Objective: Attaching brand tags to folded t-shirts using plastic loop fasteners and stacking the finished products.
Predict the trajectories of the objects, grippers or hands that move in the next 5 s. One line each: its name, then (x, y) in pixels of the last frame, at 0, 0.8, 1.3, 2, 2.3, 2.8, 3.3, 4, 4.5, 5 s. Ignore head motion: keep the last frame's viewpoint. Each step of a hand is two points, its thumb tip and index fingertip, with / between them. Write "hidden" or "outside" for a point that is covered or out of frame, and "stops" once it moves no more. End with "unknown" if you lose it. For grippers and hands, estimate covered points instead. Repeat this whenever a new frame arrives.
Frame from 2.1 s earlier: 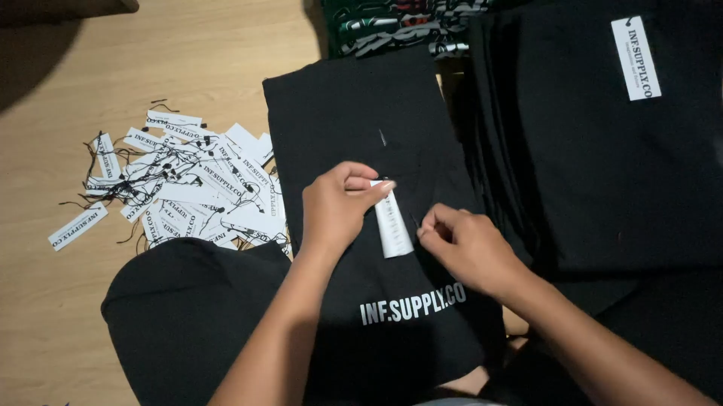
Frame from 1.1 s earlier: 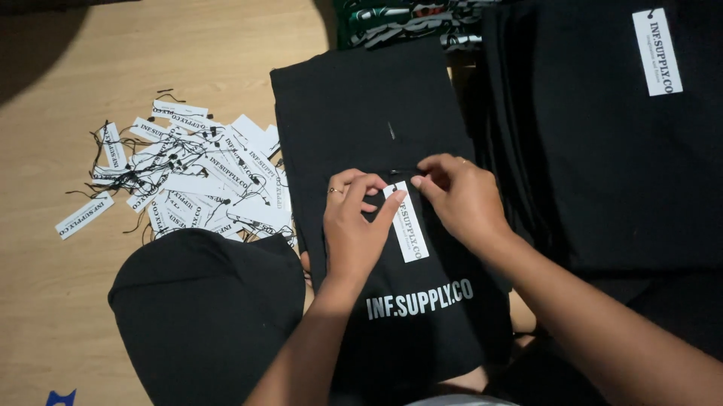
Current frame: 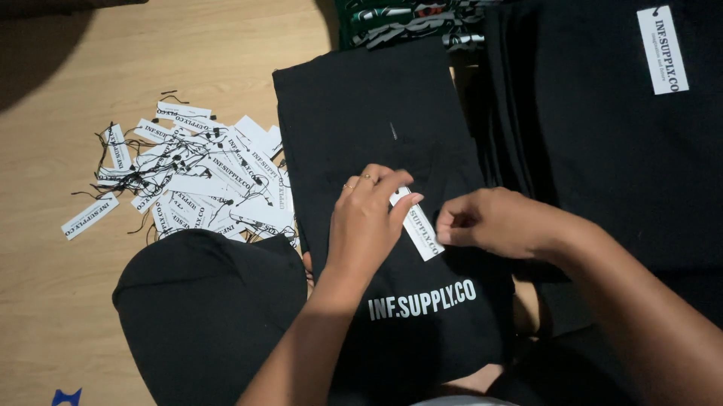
white brand tag: (418, 224) (417, 225) (414, 223) (417, 223) (414, 229) (413, 223) (412, 223) (399, 217) (391, 223) (397, 208)
left hand: (416, 195)/(409, 183) (417, 196)/(413, 196) (419, 198)/(409, 200) (434, 205)/(423, 178) (429, 214)/(420, 196) (427, 206)/(424, 198) (425, 205)/(425, 194) (392, 193)/(393, 174) (392, 196)/(387, 178) (398, 180)/(391, 165)
right hand: (446, 234)/(444, 246) (422, 168)/(418, 155) (421, 186)/(412, 183) (430, 216)/(428, 205) (431, 205)/(431, 206) (433, 200)/(432, 184) (432, 217)/(414, 191) (415, 219)/(429, 204) (417, 215)/(407, 192) (412, 213)/(410, 200)

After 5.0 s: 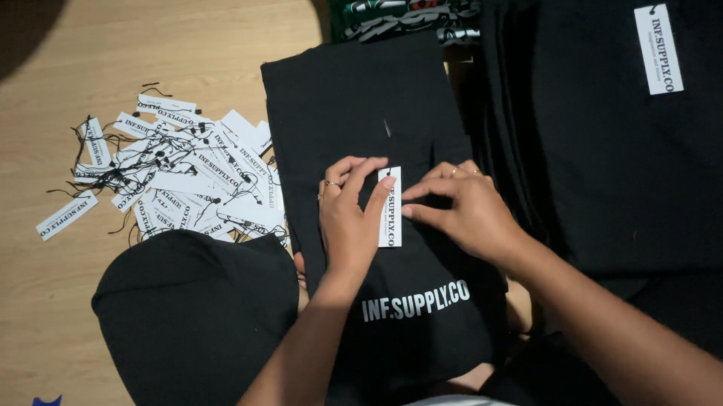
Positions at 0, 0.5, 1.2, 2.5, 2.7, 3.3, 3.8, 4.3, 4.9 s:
left hand: (391, 180)/(384, 164) (385, 188)/(385, 174) (379, 189)/(385, 178) (373, 180)/(364, 146) (366, 187)/(356, 148) (334, 203)/(320, 164) (314, 187)/(277, 174) (313, 175)/(294, 177) (293, 180)/(283, 177)
right hand: (405, 213)/(403, 200) (402, 196)/(400, 212) (401, 214)/(417, 204) (406, 178)/(403, 141) (428, 192)/(428, 152) (453, 198)/(477, 162) (452, 185)/(477, 168) (453, 185)/(471, 170) (441, 173)/(467, 153)

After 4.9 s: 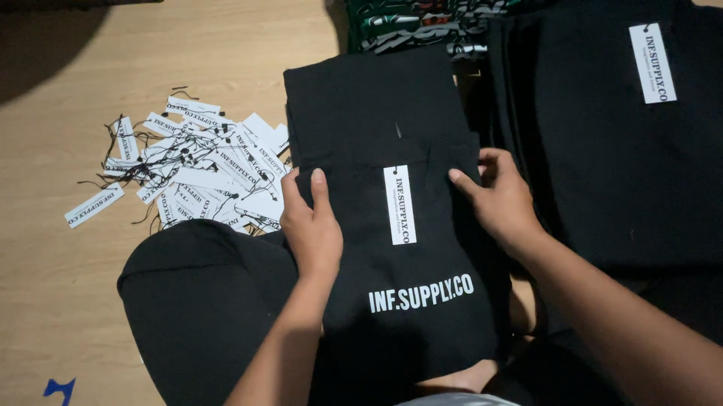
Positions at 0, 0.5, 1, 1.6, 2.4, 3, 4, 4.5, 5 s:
white brand tag: (400, 204) (401, 206) (399, 205) (398, 198) (397, 185) (397, 180) (389, 167) (391, 171) (397, 181)
black t-shirt with INF.SUPPLY.CO print: (409, 262) (408, 263) (408, 259) (408, 254) (404, 245) stops
left hand: (312, 172)/(302, 171) (334, 157)/(317, 163) (331, 148)/(309, 158) (336, 155)/(310, 164) (337, 177)/(296, 156) (417, 226)/(396, 165) (393, 181)/(393, 156) (398, 185)/(396, 162) (399, 190)/(396, 162)
right hand: (449, 173)/(475, 157) (435, 158)/(464, 135) (445, 148)/(460, 128) (443, 165)/(477, 163) (452, 181)/(485, 153) (439, 204)/(421, 161) (405, 182)/(403, 170) (401, 179)/(406, 181) (436, 185)/(447, 159)

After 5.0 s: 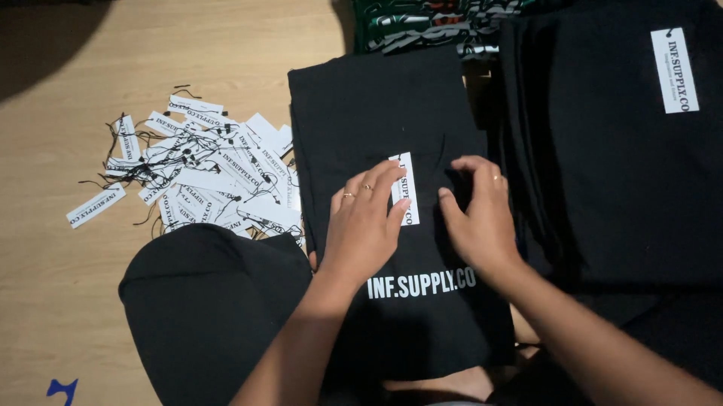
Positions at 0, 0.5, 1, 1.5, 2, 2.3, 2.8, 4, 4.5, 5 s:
white brand tag: (404, 189) (404, 191) (404, 191) (404, 191) (401, 182) (399, 180) (395, 183) (380, 178) (493, 87) (672, 61)
black t-shirt with INF.SUPPLY.CO print: (410, 254) (410, 254) (412, 256) (411, 257) (408, 251) (407, 247) (404, 248) (400, 240) (507, 180) (681, 158)
left hand: (407, 200)/(403, 170) (354, 208)/(339, 174) (334, 214)/(314, 207) (335, 202)/(316, 200) (321, 195)/(307, 181) (329, 201)/(313, 191) (324, 202)/(310, 194) (335, 210)/(332, 168) (410, 122)/(416, 74) (589, 86)/(598, 38)
right hand: (444, 193)/(456, 167) (467, 219)/(480, 181) (467, 227)/(495, 211) (467, 216)/(491, 200) (478, 198)/(490, 179) (469, 202)/(484, 176) (461, 210)/(462, 177) (469, 209)/(474, 157) (616, 138)/(621, 76) outside

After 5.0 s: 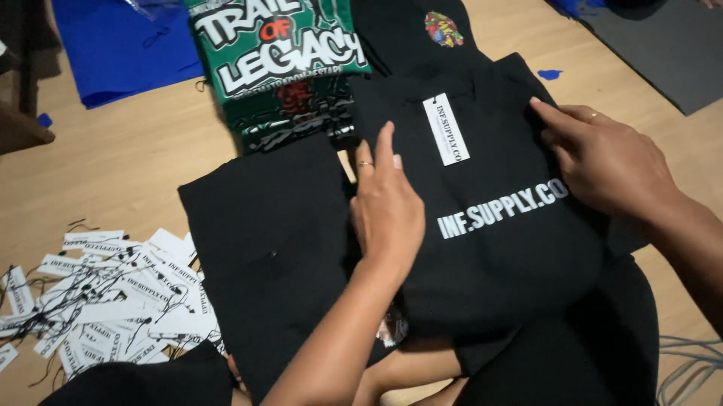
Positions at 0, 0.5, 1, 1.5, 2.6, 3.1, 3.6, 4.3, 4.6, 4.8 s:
white brand tag: (446, 130) (459, 129) (469, 113) stops
black t-shirt with INF.SUPPLY.CO print: (488, 192) (497, 188) (496, 176) stops
black t-shirt with colorful chest graphic: (299, 308) (299, 308) (299, 308) (299, 308) (299, 308) (313, 307) (304, 300) (314, 299) stops
left hand: (394, 161)/(390, 126) (435, 166)/(400, 134) (451, 156)/(426, 115) (498, 165)/(463, 130) (268, 282)/(228, 271) (232, 285)/(205, 288) (233, 271)/(204, 276) (252, 278)/(200, 275) (250, 283)/(205, 299) (238, 286)/(205, 296)
right hand: (555, 143)/(535, 102) (546, 139)/(557, 140) (541, 140)/(555, 106) (492, 148)/(484, 118) (343, 277)/(364, 226) (362, 263)/(377, 239) (364, 271)/(380, 238) (365, 269)/(396, 245) (361, 265)/(390, 252) (368, 256)/(392, 246)

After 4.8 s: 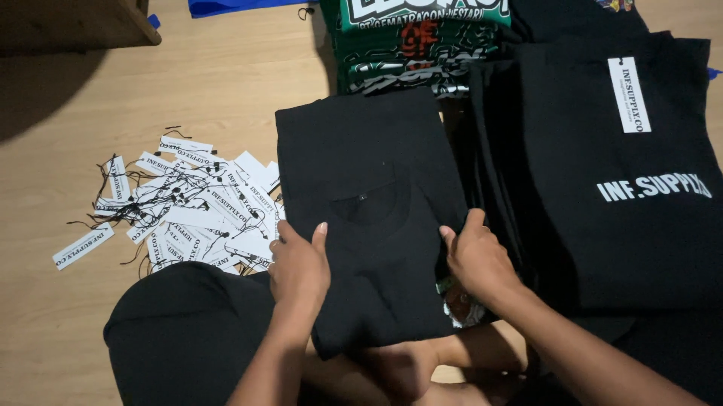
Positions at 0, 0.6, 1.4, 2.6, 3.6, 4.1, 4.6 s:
left hand: (317, 225)/(280, 227) (325, 239)/(285, 227) (384, 228)/(374, 195) (269, 222)/(271, 228) (280, 211)/(273, 229) (292, 212)/(288, 217) (354, 214)/(352, 219)
right hand: (447, 229)/(471, 225) (453, 249)/(478, 233) (387, 251)/(393, 211) (383, 247)/(379, 201) stops

